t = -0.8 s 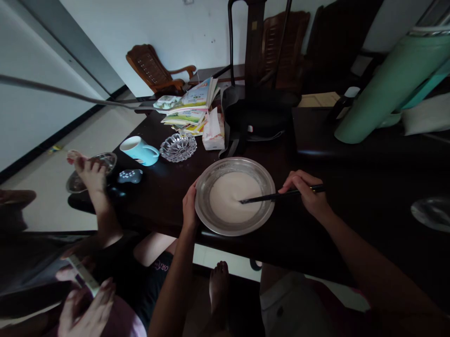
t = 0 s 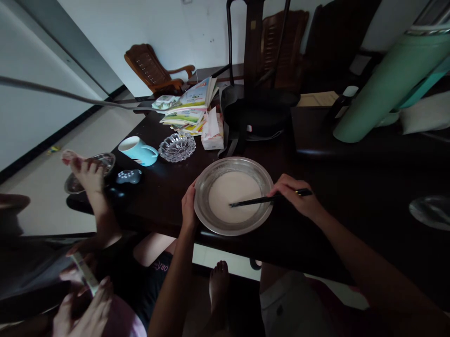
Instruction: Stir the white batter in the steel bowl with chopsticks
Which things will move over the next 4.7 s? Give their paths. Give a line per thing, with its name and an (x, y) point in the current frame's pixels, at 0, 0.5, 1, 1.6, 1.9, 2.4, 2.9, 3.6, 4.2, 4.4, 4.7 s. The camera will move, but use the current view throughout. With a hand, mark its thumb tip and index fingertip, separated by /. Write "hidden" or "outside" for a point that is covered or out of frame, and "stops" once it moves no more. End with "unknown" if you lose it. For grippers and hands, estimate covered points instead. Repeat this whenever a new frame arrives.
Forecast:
pair of black chopsticks: (271, 198) (275, 190) (278, 196) (279, 187) (274, 188) (280, 195) (268, 194) (270, 192) (268, 195) (278, 191) (277, 190)

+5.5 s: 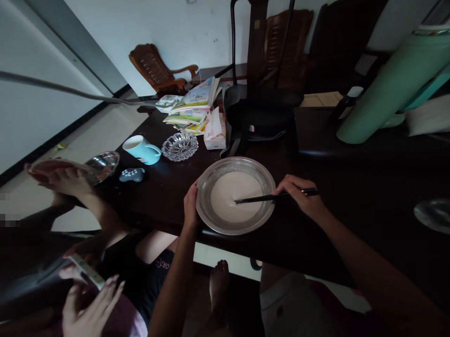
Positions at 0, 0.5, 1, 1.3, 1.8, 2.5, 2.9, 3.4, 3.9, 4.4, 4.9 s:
pair of black chopsticks: (276, 197) (273, 190) (278, 196) (282, 195) (269, 196) (268, 196) (270, 192) (285, 192) (269, 197) (280, 190) (272, 197)

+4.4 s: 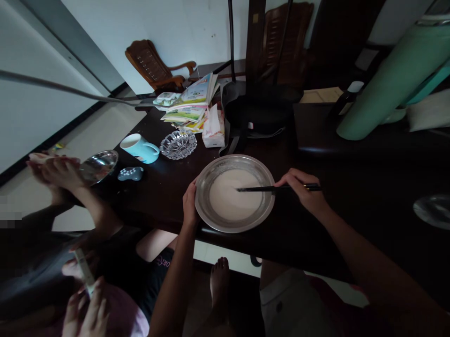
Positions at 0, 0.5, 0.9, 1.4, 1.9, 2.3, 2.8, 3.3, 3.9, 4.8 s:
pair of black chopsticks: (278, 188) (271, 196) (268, 192) (284, 190) (268, 194) (270, 189) (281, 194) (268, 194) (275, 195) (276, 189)
right hand: (281, 180)/(273, 189) (280, 182)/(272, 191) (276, 186)/(270, 192) (287, 176)/(279, 189) (277, 186)/(273, 194) (277, 186)/(271, 192) (284, 178)/(276, 191) (276, 187)/(269, 194) (280, 182)/(273, 193) (279, 182)/(273, 192)

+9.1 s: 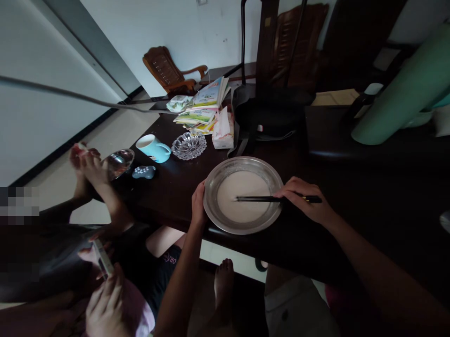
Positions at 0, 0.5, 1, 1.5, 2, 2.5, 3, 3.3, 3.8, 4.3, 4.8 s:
pair of black chopsticks: (278, 198) (290, 198) (277, 200) (292, 192) (288, 200) (276, 197) (293, 190) (282, 192) (299, 194) (285, 199) (284, 191)
right hand: (286, 191)/(279, 198) (292, 185)/(284, 196) (287, 191)/(280, 198) (294, 182)/(286, 192) (295, 184)/(286, 196) (286, 193)/(279, 198) (294, 183)/(285, 192) (289, 189)/(281, 194) (303, 179)/(292, 191) (295, 186)/(287, 196) (290, 188)/(284, 193)

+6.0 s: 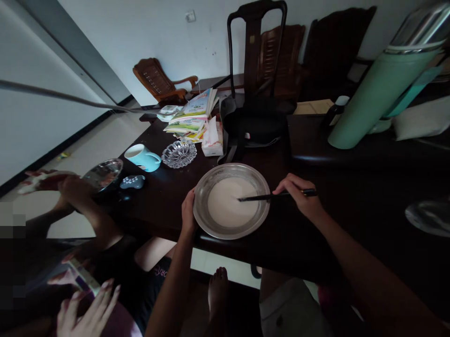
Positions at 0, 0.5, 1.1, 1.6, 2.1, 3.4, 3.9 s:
pair of black chopsticks: (277, 196) (260, 204) (272, 201) (271, 194) (271, 200) (277, 195) (260, 204)
right hand: (275, 186)/(270, 196) (270, 193)/(265, 200) (275, 186)/(269, 198) (272, 190)/(267, 198) (276, 187)/(270, 198) (278, 184)/(271, 193) (270, 195)/(264, 201)

